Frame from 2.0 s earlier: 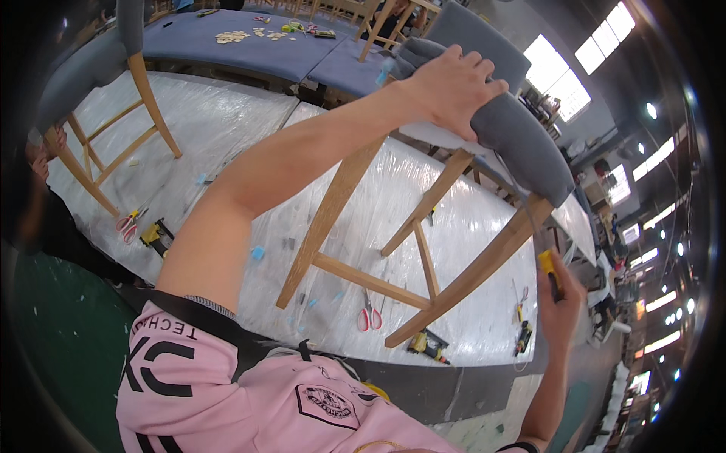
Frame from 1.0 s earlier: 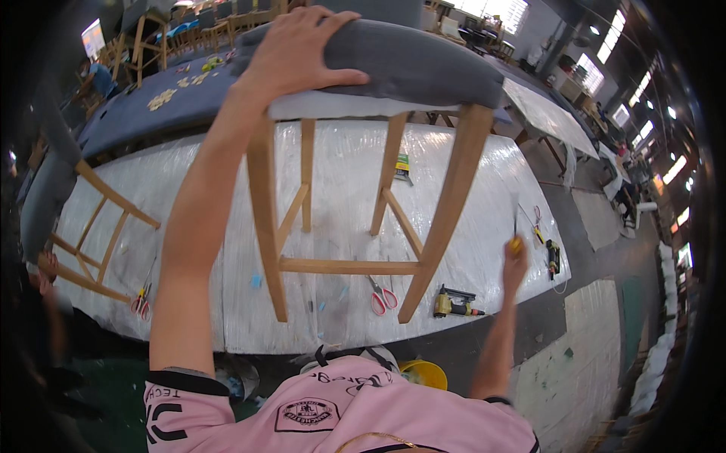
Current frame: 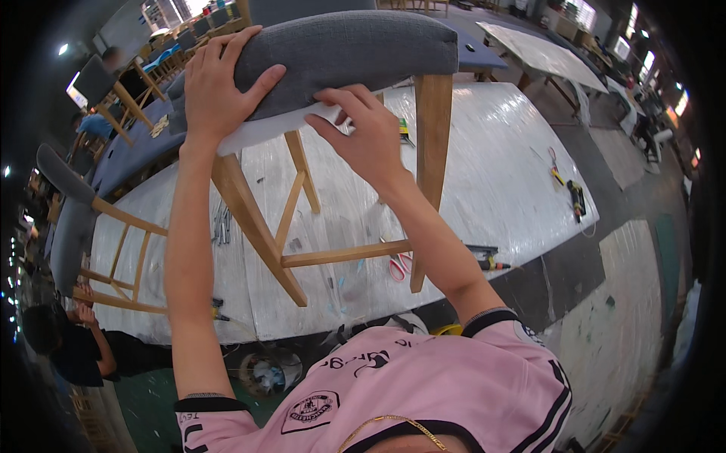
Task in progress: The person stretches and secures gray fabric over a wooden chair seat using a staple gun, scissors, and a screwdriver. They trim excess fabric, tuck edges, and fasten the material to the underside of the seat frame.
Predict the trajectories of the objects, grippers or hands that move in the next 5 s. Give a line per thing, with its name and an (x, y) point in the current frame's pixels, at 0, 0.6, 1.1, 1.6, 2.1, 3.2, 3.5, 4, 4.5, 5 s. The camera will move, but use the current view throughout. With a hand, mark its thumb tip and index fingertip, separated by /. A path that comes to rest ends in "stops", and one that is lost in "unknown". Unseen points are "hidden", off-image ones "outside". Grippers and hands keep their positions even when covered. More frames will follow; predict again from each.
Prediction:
wooden chair with gray upholstery: (323, 91) (298, 96) (284, 108) (302, 89) (308, 70) (333, 59) (344, 62) (325, 68) (325, 83) (337, 97)
yellow and black pneumatic staple gun with orange coupling: (482, 258) (482, 258) (482, 258) (482, 258) (482, 258) (493, 241) (530, 234) (504, 186) (434, 163) (444, 156)
left hand: (276, 69)/(260, 30) (201, 92)/(180, 77) (193, 117)/(191, 121) (190, 112)/(208, 128) (190, 108)/(203, 119) (369, 22)/outside outside (408, 55)/(412, 3) (391, 71)/(433, 21) (408, 43)/outside
right hand: (317, 118)/(324, 99) (321, 104)/(326, 100) (368, 113)/(372, 109) (435, 155)/(452, 137) (461, 183)/(451, 178) (497, 242)/(489, 234) (507, 224)/(523, 218) (452, 165)/(471, 167) (412, 147)/(412, 128) (413, 152)/(415, 139)

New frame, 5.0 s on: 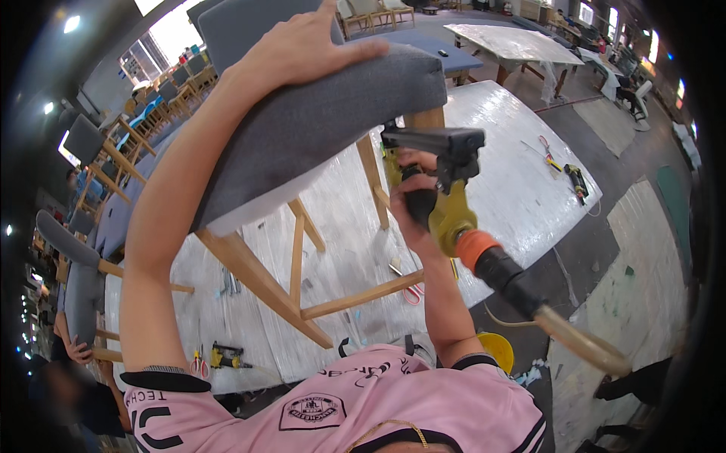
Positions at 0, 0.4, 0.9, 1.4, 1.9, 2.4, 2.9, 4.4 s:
wooden chair with gray upholstery: (318, 142) (303, 154) (304, 147) (304, 152) (298, 150) (290, 145) (294, 145) (282, 149)
yellow and black pneumatic staple gun with orange coupling: (437, 181) (451, 172) (447, 199) (423, 223) (433, 181) (428, 189) (419, 205) (406, 218)
left hand: (379, 71)/(345, 15) (385, 78)/(352, 35) (364, 124)/(371, 52) (352, 136)/(392, 69) (341, 52)/(304, 18) (355, 111)/(332, 46) (336, 132)/(357, 66) (325, 143)/(320, 65)
right hand: (404, 185)/(404, 171) (397, 179)/(410, 173) (397, 197)/(407, 182) (393, 214)/(394, 184) (382, 187)/(396, 182) (375, 192)/(387, 190) (372, 201)/(379, 192) (353, 214)/(366, 209)

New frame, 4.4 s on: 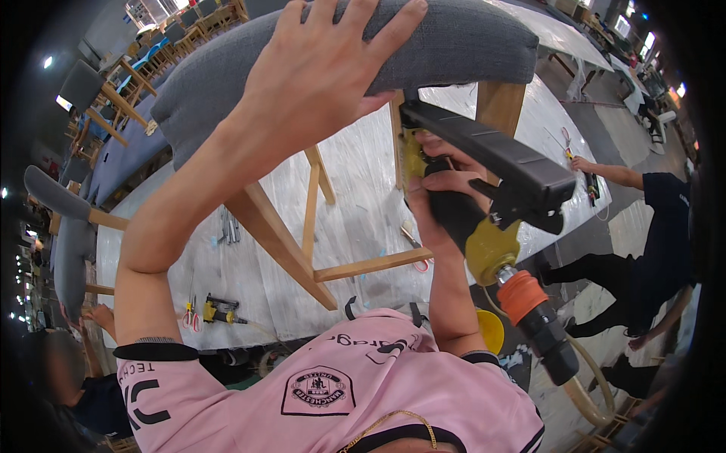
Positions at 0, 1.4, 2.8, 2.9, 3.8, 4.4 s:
wooden chair with gray upholstery: (346, 85) (328, 90) (331, 71) (331, 72) (329, 88) (326, 66)
yellow and black pneumatic staple gun with orange coupling: (476, 193) (450, 187) (438, 165) (433, 167) (405, 200) (458, 145)
left hand: (400, 89)/outside (358, 89)/outside (344, 72)/outside (335, 84)/(340, 2) (317, 117)/(344, 35) (290, 69)/(247, 21)
right hand: (411, 175)/(430, 173) (388, 177)/(401, 175) (370, 172)/(383, 169) (367, 176)/(380, 174) (353, 201)/(356, 191) (388, 155)/(408, 151)

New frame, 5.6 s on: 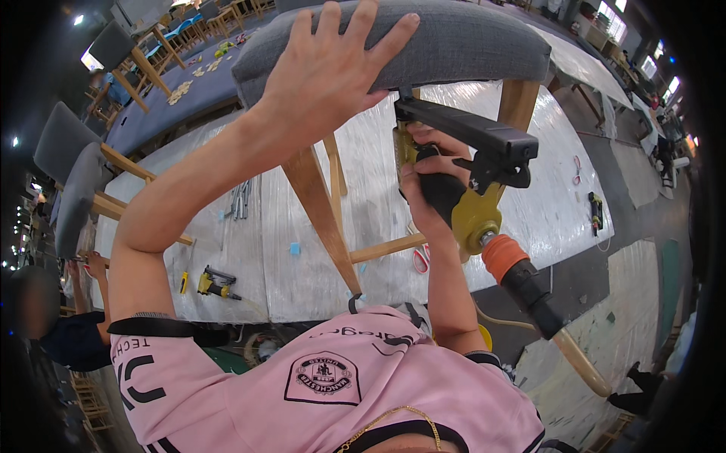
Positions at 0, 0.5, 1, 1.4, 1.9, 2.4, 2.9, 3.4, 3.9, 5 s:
wooden chair with gray upholstery: (391, 68) (393, 73) (383, 65) (370, 56) (385, 71) (384, 61) (382, 52) (375, 17) (356, 16) (372, 33)
yellow and black pneumatic staple gun with orange coupling: (459, 170) (441, 185) (451, 152) (448, 146) (426, 167) (408, 161) (418, 148) (535, 248) (484, 261) (480, 265)
left hand: (385, 89)/(414, 15) (360, 91)/(419, 31) (376, 26)/outside (361, 79)/outside (339, 94)/(373, 18) (335, 93)/(369, 19) (333, 79)/(356, 3) (261, 2)/outside (233, 2)/outside (261, 26)/(243, 8)
right hand: (406, 170)/(421, 157) (400, 174)/(402, 153) (396, 156)/(410, 150) (389, 151)/(403, 148) (381, 169)/(384, 158) (367, 171)/(376, 162) (370, 163)/(385, 152) (529, 245)/(529, 240) (480, 259)/(473, 258) (417, 264)/(427, 253)

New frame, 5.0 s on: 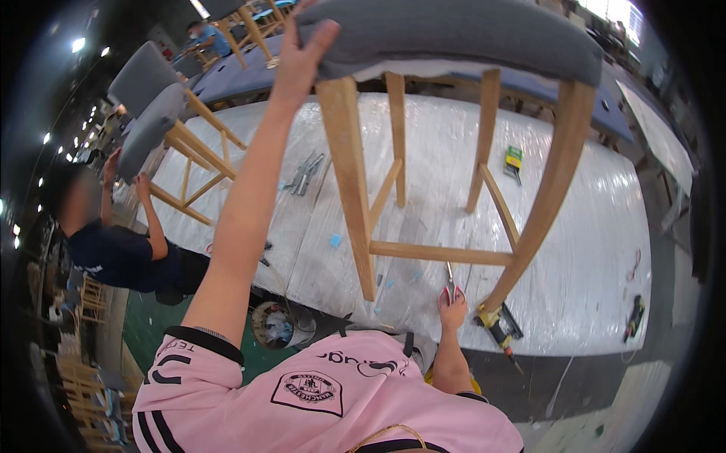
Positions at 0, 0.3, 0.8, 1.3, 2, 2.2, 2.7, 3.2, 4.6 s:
wooden chair with gray upholstery: (448, 51) (457, 55) (428, 60) (428, 54) (434, 60) (431, 58) (426, 55) (439, 57) (461, 53)
red and white handled scissors: (451, 288) (445, 307) (419, 278) (355, 163) (359, 161) (363, 160) (363, 157) (411, 269) (425, 310)
left hand: (330, 22)/(321, 1) (358, 59)/(332, 4) (353, 67)/(316, 4) (347, 76)/(317, 4) (347, 80)/(317, 8) (349, 79)/(317, 8) (346, 80)/(317, 7) (339, 75)/(320, 6) (397, 66)/(347, 1)
right hand: (444, 301)/(458, 295) (441, 312)/(456, 303) (413, 294)/(426, 265) (336, 164)/(378, 147) (335, 156)/(375, 143) (342, 159)/(379, 141) (340, 157)/(376, 141) (397, 271)/(409, 254) (485, 334)/(483, 334)

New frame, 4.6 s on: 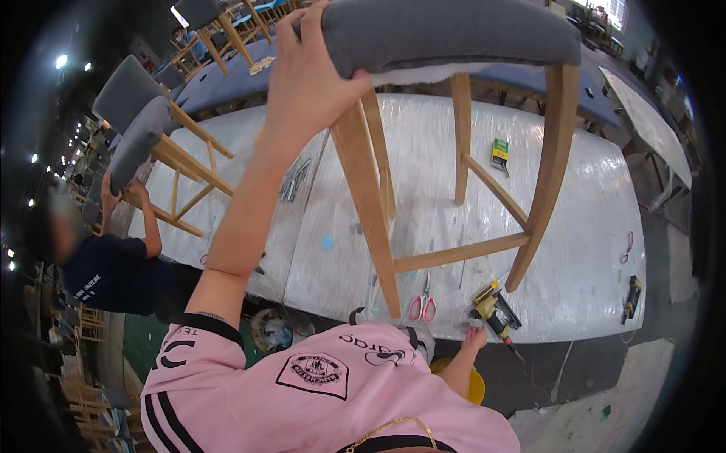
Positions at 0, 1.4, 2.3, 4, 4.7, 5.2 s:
wooden chair with gray upholstery: (442, 51) (454, 81) (464, 86) (438, 76) (439, 111) hidden
yellow and black pneumatic staple gun with orange coupling: (496, 310) (534, 287) (452, 208) (476, 181) (503, 342) (508, 309)
left hand: (379, 67)/(326, 5) (391, 88)/(421, 0) (383, 101)/(449, 29) (380, 85)/outside outside unknown
right hand: (483, 321)/(481, 321) (505, 275)/(533, 253) (407, 210)/(417, 170) (399, 184)/(410, 148) (512, 330)/(499, 324) (494, 308)/(489, 311)

